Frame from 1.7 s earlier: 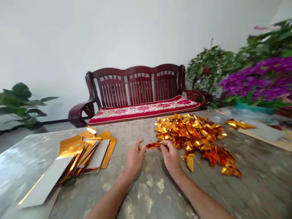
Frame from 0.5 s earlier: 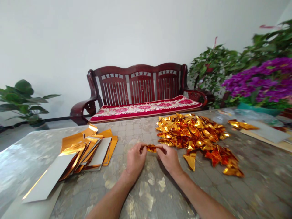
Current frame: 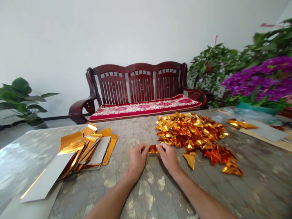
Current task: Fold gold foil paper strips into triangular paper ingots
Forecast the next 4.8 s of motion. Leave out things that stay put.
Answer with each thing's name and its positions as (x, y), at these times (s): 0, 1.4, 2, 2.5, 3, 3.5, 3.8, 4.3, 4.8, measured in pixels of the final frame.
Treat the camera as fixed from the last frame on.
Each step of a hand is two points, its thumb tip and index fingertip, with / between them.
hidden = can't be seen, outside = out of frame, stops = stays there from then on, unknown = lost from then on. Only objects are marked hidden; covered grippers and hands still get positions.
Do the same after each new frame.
left hand: (148, 146)/(150, 150) (148, 147)/(149, 152) (150, 149)/(151, 153) (151, 151)/(151, 156) (147, 147)/(149, 150) (146, 148)/(148, 145) (146, 148)/(150, 146) (147, 148)/(149, 145) (142, 147)/(145, 142)
right hand: (157, 145)/(155, 149) (156, 147)/(155, 151) (155, 148)/(155, 153) (155, 149)/(154, 154) (157, 147)/(155, 148) (159, 146)/(155, 147) (159, 146)/(154, 145) (160, 146)/(156, 142) (165, 148)/(157, 145)

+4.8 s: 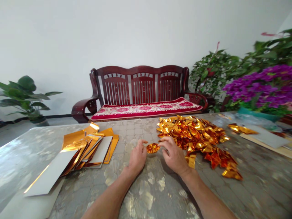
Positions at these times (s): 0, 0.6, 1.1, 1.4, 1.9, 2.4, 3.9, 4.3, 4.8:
gold foil paper ingot: (153, 148) (166, 140) stops
folded gold foil triangle: (191, 161) (191, 161) (191, 161) (191, 161) (191, 161) (191, 161) (188, 150) (156, 148) (150, 146)
left hand: (144, 147)/(147, 143) (142, 144)/(143, 141) (143, 145)/(145, 143) (144, 146)/(146, 145) (143, 146)/(146, 144) (143, 146)/(146, 145) (144, 146)/(147, 146) (156, 151)/(155, 143) (146, 144)/(149, 145)
right hand: (166, 149)/(158, 146) (172, 141)/(170, 140) (199, 133)/(197, 131) (212, 135)/(210, 134) (207, 136)/(198, 133) (203, 156)/(189, 156) (188, 138)/(188, 141) (161, 147)/(160, 150) (158, 145)/(155, 144)

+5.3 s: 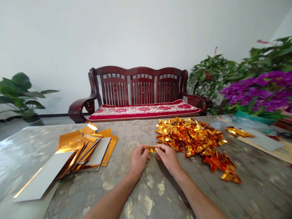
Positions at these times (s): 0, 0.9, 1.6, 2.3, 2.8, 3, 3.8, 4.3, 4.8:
folded gold foil triangle: (152, 149) (152, 150) (152, 151) (152, 152) (152, 151) (152, 151) (151, 149) (153, 148) (159, 146)
left hand: (148, 149)/(149, 148) (146, 149)/(150, 147) (151, 149)/(149, 151) (153, 149)/(151, 152) (152, 150)/(151, 154) (151, 149)/(150, 154) (148, 145)/(148, 149) (148, 146)/(150, 147) (143, 143)/(144, 143)
right hand: (155, 148)/(152, 148) (157, 149)/(151, 147) (156, 147)/(152, 150) (155, 148)/(153, 151) (155, 150)/(152, 153) (154, 150)/(152, 153) (155, 147)/(153, 151) (161, 146)/(159, 144) (169, 147)/(166, 143)

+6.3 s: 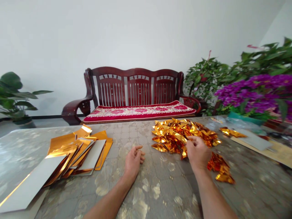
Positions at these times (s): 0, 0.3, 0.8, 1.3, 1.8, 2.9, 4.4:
gold foil paper ingot: (159, 140) (159, 140) (159, 139) (155, 139) (153, 145) (152, 146) hidden
left hand: (142, 150)/(142, 148) (141, 148)/(140, 145) (154, 139)/(154, 137) (148, 139)/(149, 141) (148, 143)/(146, 143) (143, 143)/(145, 143) (142, 146)/(145, 144)
right hand: (190, 141)/(188, 138) (189, 142)/(186, 142) (183, 141)/(179, 138) (169, 141)/(166, 137) (162, 144)/(158, 145) (161, 145)/(158, 144) (162, 144)/(160, 143)

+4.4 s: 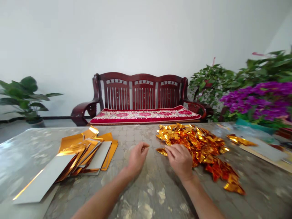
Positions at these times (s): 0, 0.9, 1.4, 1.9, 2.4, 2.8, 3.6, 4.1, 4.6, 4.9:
gold foil sheet with white back: hidden (51, 178) (50, 180) (54, 176) (52, 177) (119, 166) (142, 155) stops
left hand: (147, 148)/(150, 147) (59, 169)/(56, 170) (58, 167)/(56, 171) (60, 164)/(56, 170) (60, 158)/(57, 163) (127, 170)/(125, 173) (140, 166)/(141, 169) (137, 166)/(137, 170) (136, 164)/(133, 169) (136, 163)/(132, 168)
right hand: (168, 148)/(165, 147) (149, 164)/(147, 166) (149, 164)/(148, 167) (149, 164)/(148, 168) (150, 164)/(149, 168) (151, 166)/(145, 151) (150, 166)/(149, 167) (149, 163)/(150, 168) (150, 162)/(152, 166) (150, 161)/(153, 166)

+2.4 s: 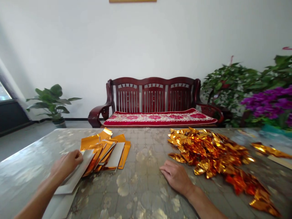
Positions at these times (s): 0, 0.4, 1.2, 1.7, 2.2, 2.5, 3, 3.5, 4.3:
gold foil sheet with white back: (76, 173) (134, 168) (155, 159) stops
left hand: (82, 157)/(80, 161) (141, 173)/(138, 176) (152, 171)/(154, 174) (150, 170)/(150, 174) (148, 168)/(145, 173) (149, 167)/(145, 171) (149, 167)/(145, 170) (149, 166)/(145, 169) (155, 176)/(159, 174)
right hand: (163, 169)/(161, 173) (164, 172)/(158, 156) (163, 172)/(162, 172) (162, 168)/(163, 173) (162, 168)/(165, 172) (162, 167)/(166, 171) (163, 166)/(167, 172) (164, 167)/(167, 172) (164, 166)/(167, 168)

